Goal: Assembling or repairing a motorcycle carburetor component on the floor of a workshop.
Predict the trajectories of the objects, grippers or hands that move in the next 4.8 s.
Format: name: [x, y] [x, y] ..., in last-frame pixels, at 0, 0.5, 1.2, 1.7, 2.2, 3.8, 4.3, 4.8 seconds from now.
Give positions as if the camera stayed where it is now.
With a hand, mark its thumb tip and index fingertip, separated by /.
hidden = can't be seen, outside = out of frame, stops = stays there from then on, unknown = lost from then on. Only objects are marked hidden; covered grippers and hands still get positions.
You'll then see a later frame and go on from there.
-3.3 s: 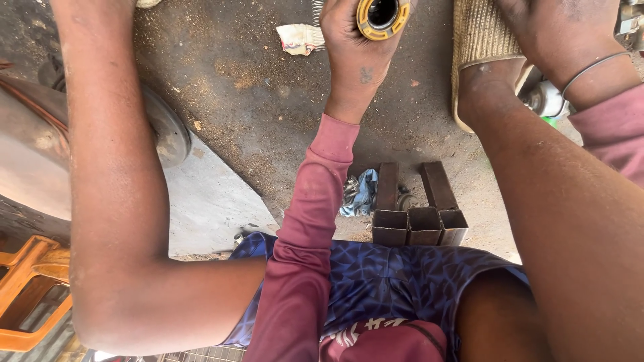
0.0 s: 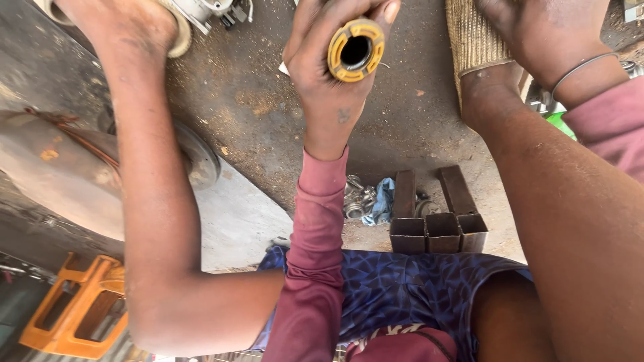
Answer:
black carburetor slide with yellow ring: [356, 51] [364, 74] [367, 104] [357, 119] [354, 125] [359, 123] [313, 139] [233, 256]
left hand: [395, 20]/[379, 4] [410, 30]/[400, 5] [423, 47]/[413, 22] [419, 51]/[406, 36] [415, 51]/[401, 40] [415, 53]/[406, 39] [389, 76]/[363, 54] [309, 223]/[284, 190]
right hand: [494, 9]/[519, 10] [491, 11]/[530, 2] [486, 5]/outside outside outside [486, 1]/outside [494, 7]/[514, 3] unknown

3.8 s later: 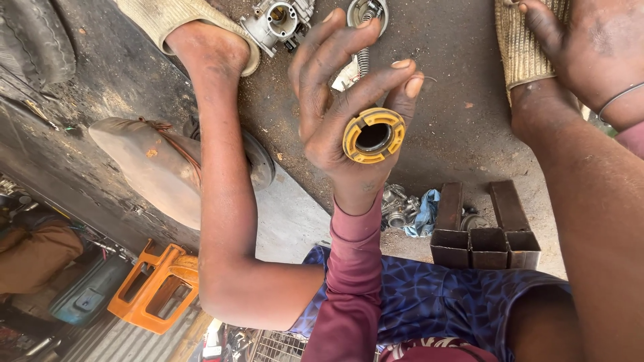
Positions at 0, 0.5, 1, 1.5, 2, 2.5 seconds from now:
black carburetor slide with yellow ring: [373, 136] [333, 148] [265, 236] [198, 253] [193, 185] [160, 208]
left hand: [425, 77]/[411, 68] [400, 97]/[376, 80] [327, 216]/[308, 187] [291, 231]/[271, 203] [199, 215]/[141, 190] [188, 198]/[124, 186]

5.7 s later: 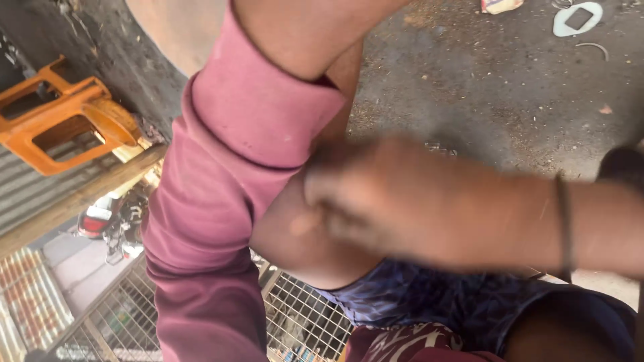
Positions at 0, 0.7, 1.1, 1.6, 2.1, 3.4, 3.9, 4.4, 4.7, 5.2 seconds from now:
right hand: [336, 226]/[330, 203] [363, 267]/[361, 251] [353, 210]/[342, 192] [360, 219]/[354, 206] [378, 296]/[382, 289] outside outside unknown

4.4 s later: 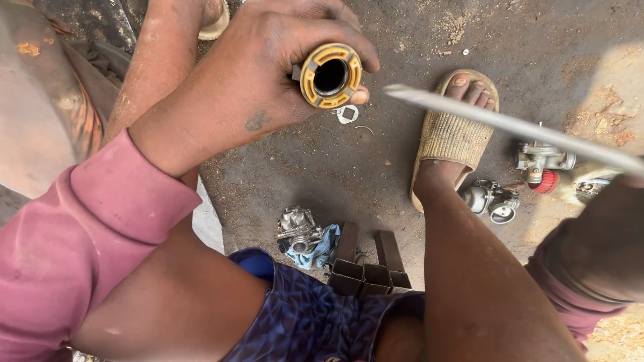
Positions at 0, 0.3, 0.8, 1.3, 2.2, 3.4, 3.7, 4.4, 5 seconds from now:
black carburetor slide with yellow ring: [330, 76] [334, 77] [337, 74] [332, 78] [329, 82] [326, 77] [326, 76] [331, 90] [323, 74]
long screwdriver with green handle: [536, 108] [488, 154] [487, 186] [498, 191] [496, 177] [478, 193] [480, 185] [507, 172] [544, 103]
left hand: [358, 102]/[363, 71] [364, 97]/[374, 58] [354, 100]/[382, 55] [364, 101]/[391, 62] [358, 104]/[385, 68] [367, 100]/[372, 71] [369, 96]/[373, 65] [365, 104]/[372, 79] [372, 101]/[370, 68]

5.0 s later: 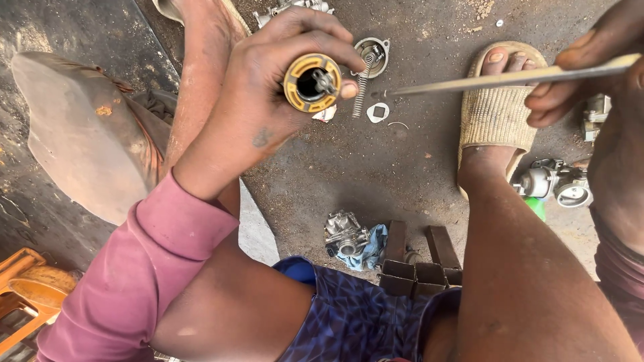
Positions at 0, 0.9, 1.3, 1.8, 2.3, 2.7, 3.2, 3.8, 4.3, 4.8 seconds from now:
black carburetor slide with yellow ring: [313, 83] [338, 101] [344, 111] [340, 107] [340, 110] [339, 113] [340, 110] [340, 113] [336, 117] [340, 120]
long screwdriver with green handle: [563, 73] [483, 26] stops
small metal needle retainer: [324, 81] [348, 100] [350, 107] [354, 116] [350, 119] [348, 120] [333, 120] hidden hidden hidden
left hand: [363, 101]/[354, 71] [354, 120]/[368, 87] [354, 127]/[370, 91] [370, 132]/[371, 92] [368, 136]/[369, 92] [368, 130]/[375, 87] [375, 124]/[376, 79] [380, 132]/[375, 99] [375, 136]/[371, 86] [379, 143]/[372, 90]
right hand: [610, 59]/[558, 63] [405, 132]/[385, 105] [395, 128]/[350, 110] [374, 135]/[373, 125] [366, 139]/[355, 105] [364, 136]/[355, 103] [349, 141]/[348, 99] [370, 147]/[381, 89] [363, 148]/[364, 97] [348, 152]/[344, 92]

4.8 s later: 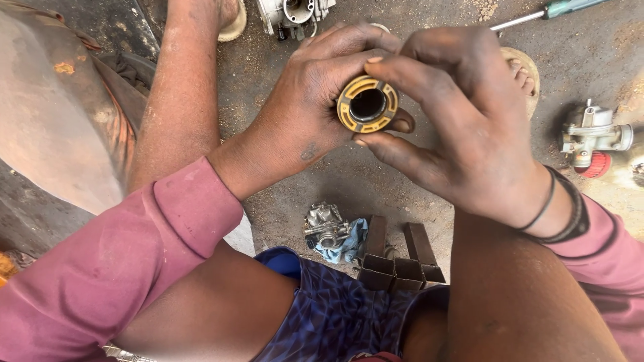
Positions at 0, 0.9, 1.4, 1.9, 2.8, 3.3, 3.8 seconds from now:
black carburetor slide with yellow ring: [367, 104] [402, 104] [401, 104] [397, 100] [368, 57] [322, 30] hidden
left hand: [403, 134]/[404, 76] [382, 120]/[414, 62] [395, 121]/[405, 79] [384, 113]/[400, 70] [354, 80]/[363, 33] [304, 41]/[297, 32] [267, 51]/[262, 47]
right hand: [371, 140]/[387, 71] [403, 129]/[420, 67] [398, 136]/[412, 71] [413, 127]/[438, 59] [442, 54]/[438, 47] [400, 64]/[399, 53] [410, 87]/[394, 73]

